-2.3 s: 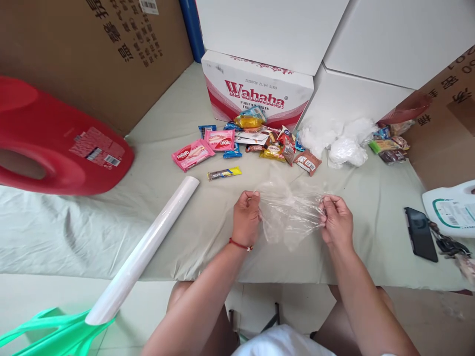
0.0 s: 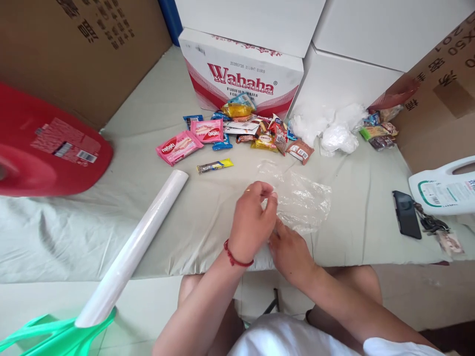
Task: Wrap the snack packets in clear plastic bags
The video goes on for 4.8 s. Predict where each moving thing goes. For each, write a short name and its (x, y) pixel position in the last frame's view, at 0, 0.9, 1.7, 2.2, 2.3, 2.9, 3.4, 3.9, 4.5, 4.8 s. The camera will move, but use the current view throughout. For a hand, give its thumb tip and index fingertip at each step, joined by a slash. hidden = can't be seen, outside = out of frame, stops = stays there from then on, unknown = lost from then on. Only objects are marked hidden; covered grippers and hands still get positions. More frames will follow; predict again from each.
clear plastic bag: (293, 201) (279, 211) (269, 219) (272, 206) (272, 204) (269, 215) stops
brown snack packet with red ends: (281, 138) (281, 138) (281, 138) (281, 138) (281, 138) (281, 141) (309, 134) (317, 156) (304, 140) (304, 140)
yellow snack packet: (264, 143) (264, 143) (264, 143) (264, 143) (264, 143) (264, 143) (264, 143) (264, 143) (296, 180) (308, 175)
left hand: (268, 194)/(269, 194) (248, 179)/(253, 183) (225, 187)/(236, 179) (220, 171)/(222, 171) (217, 169)/(220, 170) (253, 181)/(252, 168) (251, 184)/(248, 170) (251, 190)/(249, 175) stops
right hand: (274, 243)/(261, 228) (295, 295)/(283, 287) (293, 204)/(294, 185) (231, 214)/(232, 192) (231, 204)/(235, 183) (283, 155)/(284, 138) (308, 133)/(309, 132) (317, 154)/(318, 148) (300, 182)/(294, 163) (312, 187)/(306, 173)

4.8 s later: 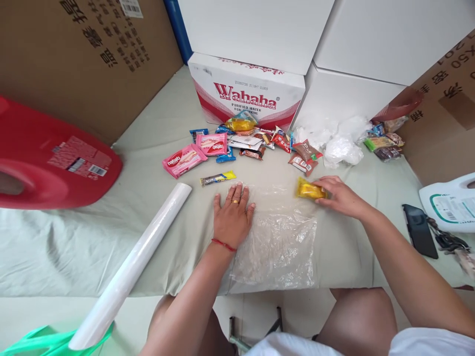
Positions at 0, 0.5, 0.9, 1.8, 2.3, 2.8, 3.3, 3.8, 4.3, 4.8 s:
clear plastic bag: (275, 239) (275, 239) (275, 239) (275, 239) (275, 239) (275, 239) (266, 230) stops
brown snack packet with red ends: (306, 152) (305, 151) (298, 183) (277, 217) (275, 216) (273, 213) (260, 216) (254, 215) stops
yellow snack packet: (311, 190) (319, 177) stops
left hand: (251, 204)/(249, 188) (251, 203)/(250, 188) (251, 203)/(250, 188) (248, 200)/(245, 186) (246, 200)/(242, 185) (247, 201)/(242, 185) (245, 197)/(242, 185) stops
right hand: (315, 200)/(310, 185) (311, 146)/(316, 154) (308, 176)/(314, 177) (311, 190)/(304, 182) (282, 224)/(275, 204) (280, 220)/(267, 207) (259, 232)/(255, 204) (245, 179)/(242, 179) (241, 159)/(242, 161) (225, 160)/(222, 153)

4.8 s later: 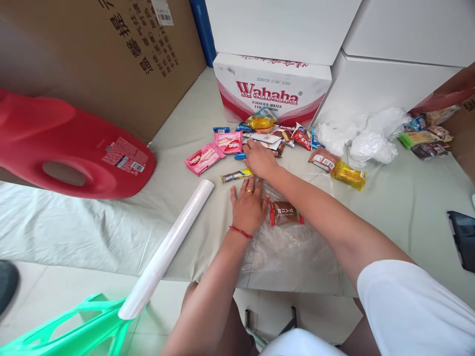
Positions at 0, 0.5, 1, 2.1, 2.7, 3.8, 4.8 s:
clear plastic bag: (288, 232) (288, 232) (288, 232) (295, 227) (291, 237) (300, 235) (305, 225)
brown snack packet with red ends: (286, 213) (286, 213) (286, 213) (286, 213) (276, 215) (282, 214) hidden
blue snack packet: (242, 155) (300, 200) (288, 210) (288, 213) (284, 214) (290, 219) (291, 210)
left hand: (266, 194)/(262, 180) (263, 190)/(260, 180) (261, 192)/(259, 179) (274, 208)/(259, 176) (266, 209)/(262, 190) (275, 224)/(285, 229) (275, 214)/(291, 216)
right hand: (246, 157)/(243, 151) (305, 194)/(305, 189) (289, 219)/(284, 198) (286, 182)/(284, 182) (293, 226)/(276, 225) (295, 237)/(285, 237) (301, 246)/(295, 234)

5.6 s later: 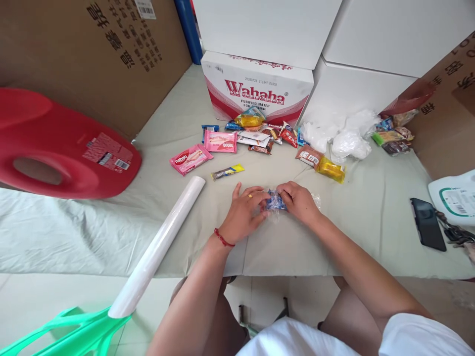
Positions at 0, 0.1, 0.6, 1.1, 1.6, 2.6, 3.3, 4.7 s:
clear plastic bag: (281, 205) (279, 202) (271, 201) (272, 201) (276, 202) (296, 202) (294, 202) hidden
blue snack packet: (275, 201) (275, 202) (273, 203) (274, 204) (277, 203) hidden (291, 189) hidden
left hand: (264, 211)/(269, 203) (256, 196)/(259, 201) (250, 182)/(243, 184) (253, 182)/(249, 185) (271, 184)/(277, 192) (288, 205)/(293, 202) (268, 204)/(264, 194) (270, 207)/(271, 211)
right hand: (281, 191)/(275, 193) (281, 191)/(275, 193) (277, 192)/(275, 198) (286, 197)/(275, 187) (274, 207)/(269, 186) (298, 200)/(296, 201) (300, 207)/(300, 193) unknown

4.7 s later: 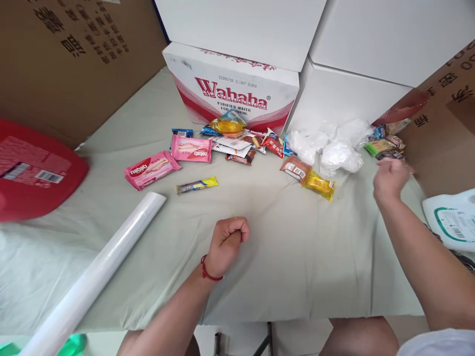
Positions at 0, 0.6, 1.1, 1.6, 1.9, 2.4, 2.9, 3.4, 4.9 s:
clear plastic bag: hidden (310, 141) (288, 212) (270, 218) (272, 219) (275, 241) (284, 219) (279, 220) (270, 214)
left hand: (243, 235)/(243, 241) (235, 224)/(243, 224) (256, 218)/(261, 224) (265, 229)/(262, 232) (253, 219)/(244, 218) (265, 215)/(254, 211) (276, 222)/(274, 228) (253, 205)/(251, 215) (229, 195)/(215, 194)

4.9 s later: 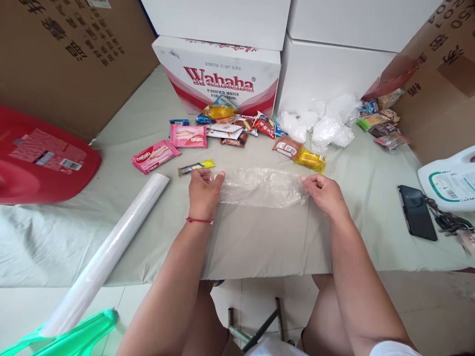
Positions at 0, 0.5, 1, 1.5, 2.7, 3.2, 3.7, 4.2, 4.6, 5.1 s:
clear plastic bag: (262, 187) (266, 191) (259, 201) (273, 212) (269, 195) (259, 201) (255, 204) (255, 207) (247, 204) (249, 201)
left hand: (223, 172)/(211, 172) (256, 198)/(255, 199) (256, 195)/(257, 206) (260, 200)/(263, 208) (245, 207)/(245, 190) (234, 240)/(243, 194) (216, 219)/(235, 193) (215, 204)/(234, 188) (211, 184)/(208, 169) (200, 183)/(189, 154)
right hand: (301, 177)/(304, 185) (276, 221)/(269, 221) (275, 218)/(266, 225) (284, 190)/(285, 194) (302, 174)/(309, 165) (300, 180)/(303, 170) (279, 298)/(253, 291) (206, 272)/(197, 255) (206, 270)/(199, 253) (235, 275)/(231, 270)

